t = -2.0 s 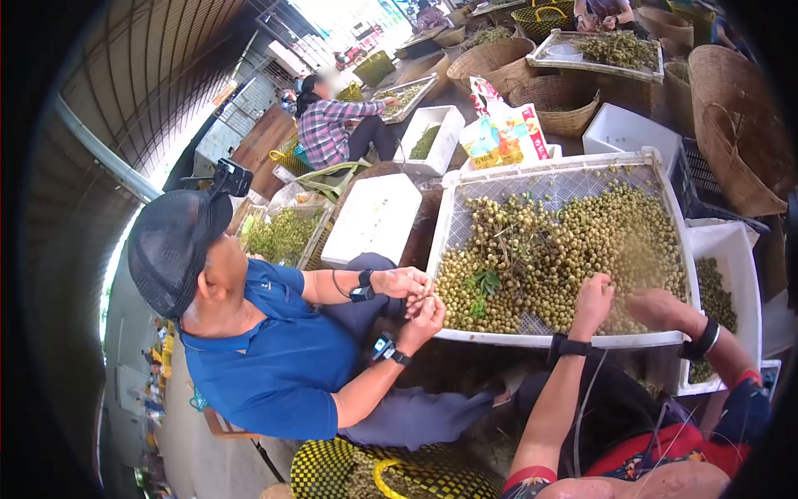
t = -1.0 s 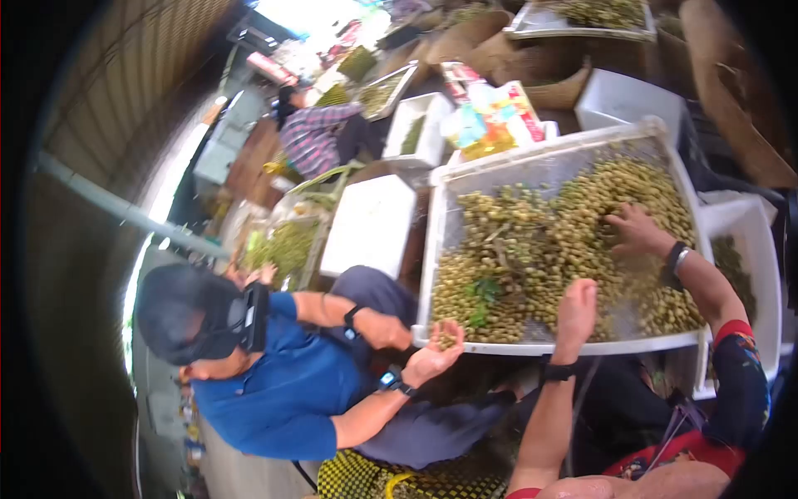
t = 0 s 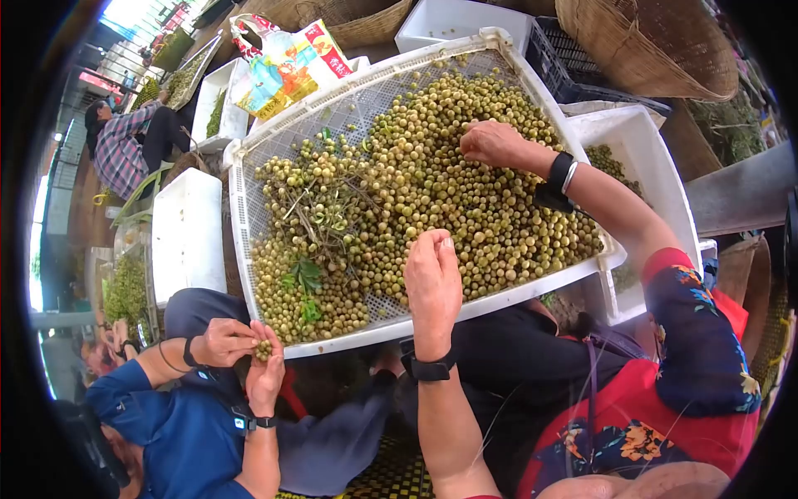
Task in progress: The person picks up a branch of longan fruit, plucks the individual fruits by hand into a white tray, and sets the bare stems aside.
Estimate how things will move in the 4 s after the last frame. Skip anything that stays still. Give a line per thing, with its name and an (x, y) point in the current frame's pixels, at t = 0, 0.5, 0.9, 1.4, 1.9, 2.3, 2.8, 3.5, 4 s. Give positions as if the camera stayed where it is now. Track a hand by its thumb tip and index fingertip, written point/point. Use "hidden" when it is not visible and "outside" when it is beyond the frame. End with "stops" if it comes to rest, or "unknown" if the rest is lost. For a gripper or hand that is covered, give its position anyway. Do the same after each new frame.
left hand: (446, 239)/(444, 235) (452, 243)/(450, 241) (457, 243)/(455, 241) (465, 234)/(456, 224) (457, 230)/(457, 229) (465, 231)/(463, 230) (454, 229)/(452, 228) (438, 233)/(438, 233) (448, 257)/(440, 264)
right hand: (468, 156)/(468, 152) (462, 128)/(469, 128) (491, 145)/(491, 145) (487, 166)/(491, 165) (552, 263)/(555, 258) (513, 173)/(498, 181) (542, 218)/(542, 217) (484, 188)/(477, 181) (358, 202)/(346, 178)

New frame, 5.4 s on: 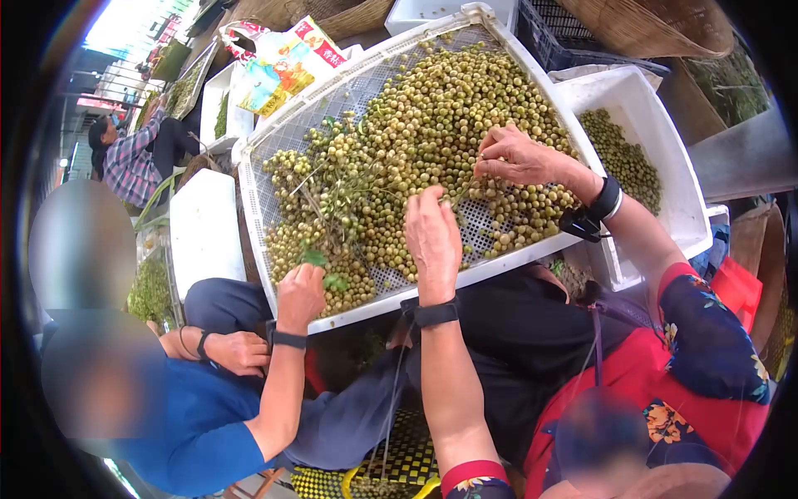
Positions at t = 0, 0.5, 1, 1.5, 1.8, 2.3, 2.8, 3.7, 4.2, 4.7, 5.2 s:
short thin longan twig: (466, 187) (434, 189) (412, 184) (414, 174) (376, 199) (404, 189) (408, 175) (383, 201) (402, 196) hidden hidden
forked longan branch with fruit: hidden hidden hidden hidden hidden hidden hidden hidden hidden (445, 168) (435, 197)
left hand: (444, 203)/(440, 194) (449, 188)/(447, 183) (423, 186)/(424, 187) (418, 177)/(414, 178) (383, 191)/(390, 186) (416, 184)/(417, 183) (414, 183)/(413, 176) (375, 194)/(387, 182) (381, 198)/(399, 195) (574, 252)/(567, 251) (447, 199)/(426, 183)
right hand: (481, 170)/(477, 161) (429, 183)/(440, 180) (431, 169)/(416, 182) (398, 146)/(407, 158) (405, 143)/(409, 135) (404, 160)/(405, 170) (400, 138)/(409, 151) (416, 202)/(415, 201) (431, 188)/(421, 183) (459, 170)/(454, 170) (454, 182)/(452, 176)

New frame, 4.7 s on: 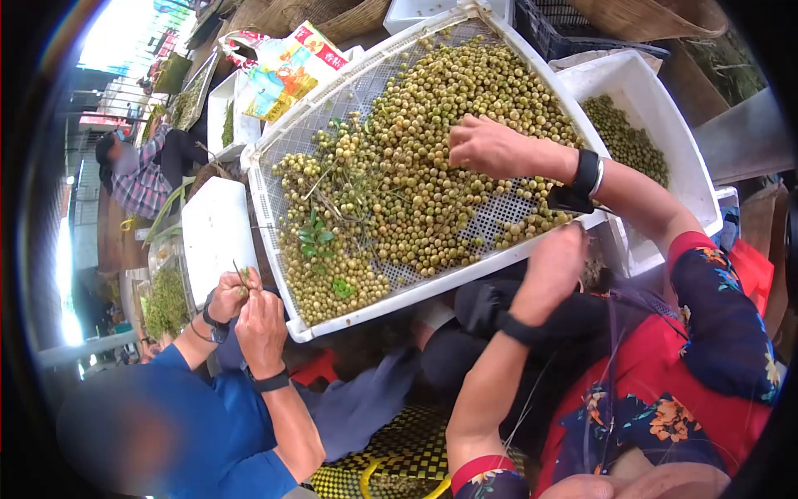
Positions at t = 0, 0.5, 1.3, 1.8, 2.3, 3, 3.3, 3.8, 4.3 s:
forked longan branch with fruit: (451, 162) (443, 190) (451, 199) (463, 212) (477, 214) (468, 232) (468, 227) (455, 219) (433, 217)
left hand: (584, 239)/(577, 238) (454, 192)/(433, 177) (467, 191)/(455, 193) (438, 189)/(447, 189) (450, 175)/(462, 196) (441, 184)/(452, 199) (440, 180)/(450, 192) (425, 179)/(438, 190) (409, 184)/(423, 190)
right hand: (465, 163)/(461, 163) (460, 175)/(458, 169) (456, 185)/(444, 185) (460, 194)/(440, 174) (444, 161)/(443, 171) (441, 152)/(432, 144) (444, 170)/(429, 175) (450, 189)/(439, 188) (453, 180)/(454, 181)

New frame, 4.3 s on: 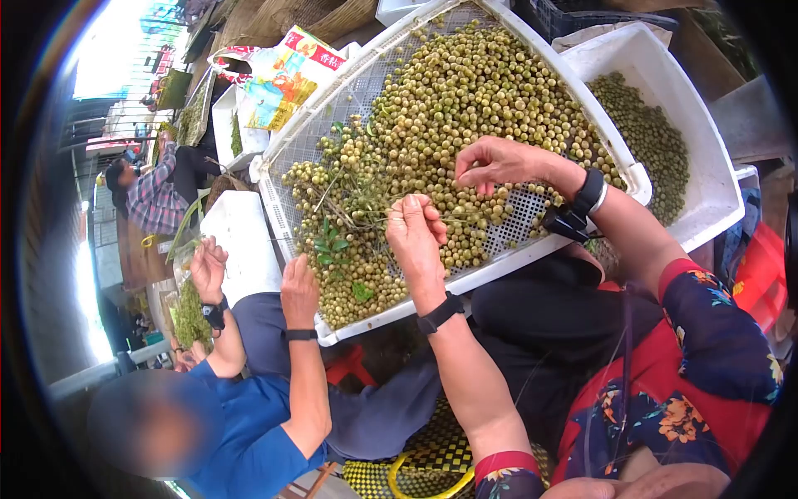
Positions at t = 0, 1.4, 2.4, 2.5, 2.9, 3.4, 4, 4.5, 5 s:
forked longan branch with fruit: (439, 227) (443, 235) (423, 221) (424, 220) (414, 219) (408, 222) (407, 233) (407, 209) (409, 216)
left hand: (411, 195)/(427, 199) (407, 204)/(428, 216) (363, 222)/(384, 223) (361, 223)/(383, 225) (356, 229)/(378, 227) (356, 234)/(375, 230) (349, 230)/(372, 230) (395, 200)/(407, 198) (390, 207)/(407, 205)
right hand: (457, 185)/(459, 185) (465, 219)/(444, 212) (476, 219)/(452, 204) (469, 215)/(452, 210) (459, 198)/(447, 212) (437, 226)/(426, 219) (467, 184)/(450, 166) (433, 212)/(438, 208) (447, 213)/(439, 205)

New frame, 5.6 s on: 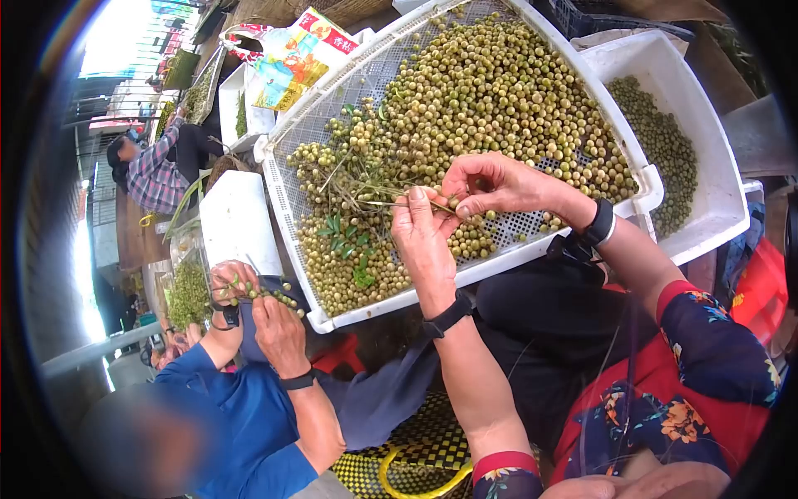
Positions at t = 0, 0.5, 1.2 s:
forked longan branch with fruit: (430, 205) (440, 203) (429, 226)
left hand: (412, 188)/(430, 193) (421, 183)/(437, 189) (375, 198)/(399, 204)
right hand: (460, 211)/(452, 199) (463, 192)/(463, 196) (466, 187)/(459, 223)

